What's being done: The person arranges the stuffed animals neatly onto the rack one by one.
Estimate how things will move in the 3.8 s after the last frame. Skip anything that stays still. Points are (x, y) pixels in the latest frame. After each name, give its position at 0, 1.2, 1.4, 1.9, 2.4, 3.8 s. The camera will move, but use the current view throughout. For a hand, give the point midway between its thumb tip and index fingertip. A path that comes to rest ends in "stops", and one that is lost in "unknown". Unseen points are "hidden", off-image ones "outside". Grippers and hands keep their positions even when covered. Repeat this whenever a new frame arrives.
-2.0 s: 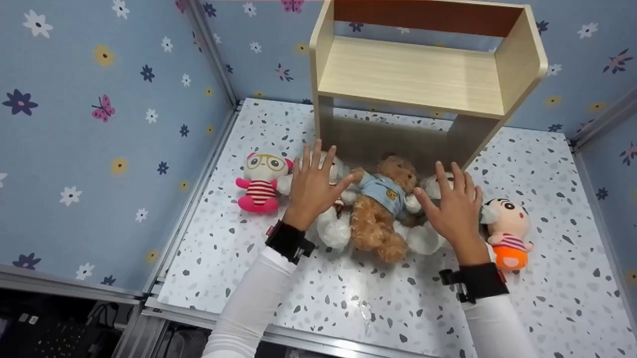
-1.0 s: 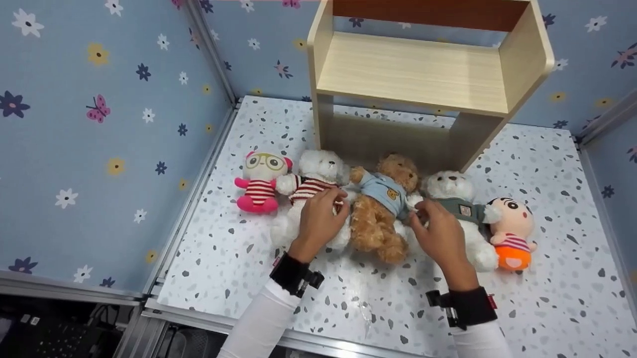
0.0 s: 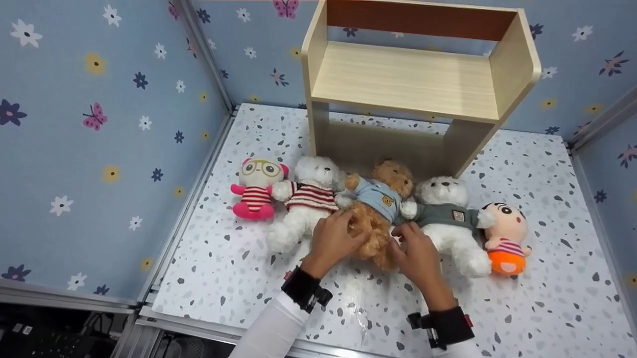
right hand: (384, 232) (376, 231) (376, 233) (375, 238) stops

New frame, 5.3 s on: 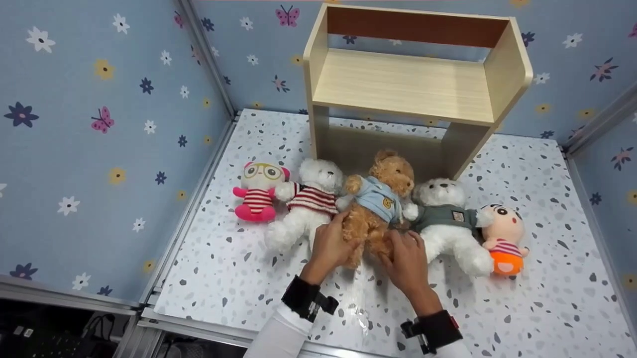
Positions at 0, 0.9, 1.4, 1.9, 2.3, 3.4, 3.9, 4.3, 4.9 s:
brown teddy bear in blue hoodie: (377, 204) (369, 204) (369, 206) (370, 209) (370, 209) (371, 209) (371, 207) (370, 205) (364, 201)
right hand: (374, 240) (377, 239) (374, 239) (374, 237) (374, 231) (367, 239) (375, 243) (373, 245) (372, 227)

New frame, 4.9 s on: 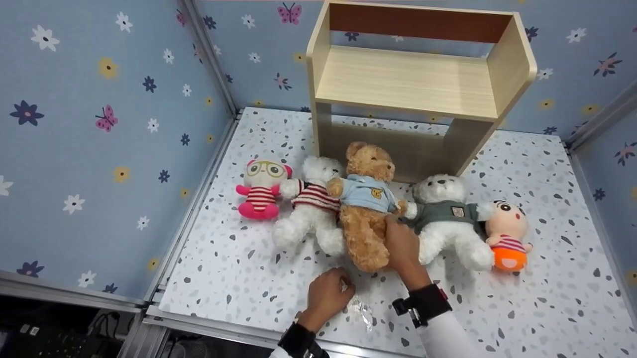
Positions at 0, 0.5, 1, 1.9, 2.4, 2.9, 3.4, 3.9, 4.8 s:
brown teddy bear in blue hoodie: (367, 198) (370, 199) (374, 201) (375, 207) (379, 206) (387, 194) (394, 171) (403, 146) (418, 91)
left hand: (344, 280) (344, 280) (341, 264) (353, 222) (355, 211) (362, 198) (363, 173) (372, 151) (381, 101)
right hand: (376, 223) (375, 225) (381, 222) (385, 225) (384, 215) (390, 203) (395, 184) (405, 162) (422, 112)

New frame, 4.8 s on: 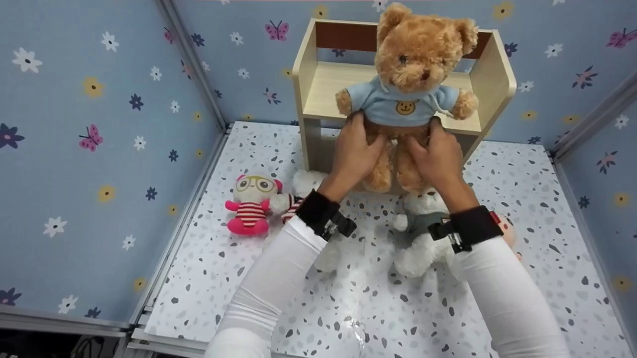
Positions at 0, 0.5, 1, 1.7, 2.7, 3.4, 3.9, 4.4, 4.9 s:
brown teddy bear in blue hoodie: (403, 107) (406, 80) (406, 58) (410, 43) (401, 45) (399, 48) (402, 49) stops
left hand: (368, 117) (370, 92) (373, 80) (377, 72) (376, 72) (378, 70) (384, 77) (381, 95) (357, 128)
right hand: (408, 127) (409, 104) (409, 81) (413, 65) (407, 69) (407, 73) (404, 84) (410, 99) (409, 134)

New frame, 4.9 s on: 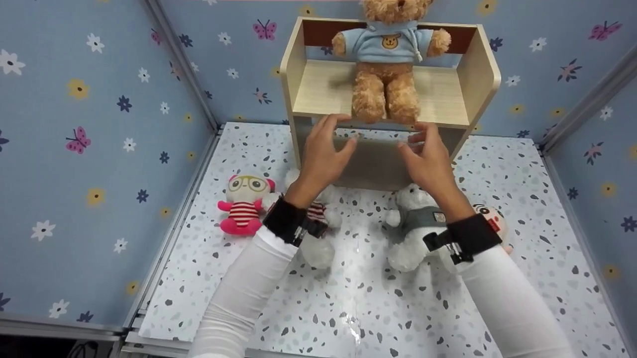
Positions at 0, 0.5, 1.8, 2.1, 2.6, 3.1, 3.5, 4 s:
left hand: (346, 124) (340, 167) (374, 264) (371, 274) (368, 275) stops
right hand: (398, 129) (381, 163) (399, 240) (431, 224) (439, 215) (431, 222) (427, 226) (425, 228)

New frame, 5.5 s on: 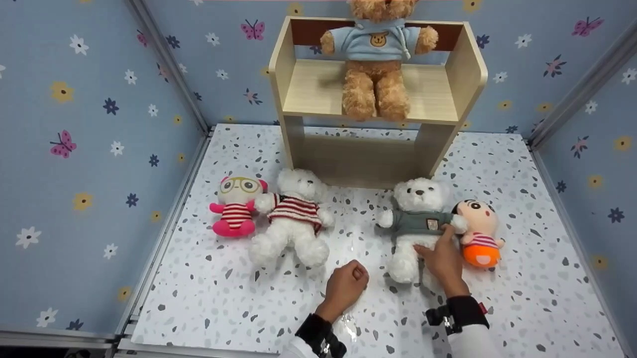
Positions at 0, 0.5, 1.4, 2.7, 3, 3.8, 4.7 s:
white teddy bear in green sweater: (421, 225) (420, 226) (415, 227) (391, 237) (389, 238) (387, 237) (384, 216)
left hand: (360, 269) (360, 270) (359, 269) (360, 262) (361, 256) (367, 247) (356, 220)
right hand: (422, 230) (423, 231) (418, 232) (396, 243) (394, 245) (391, 243) (387, 222)

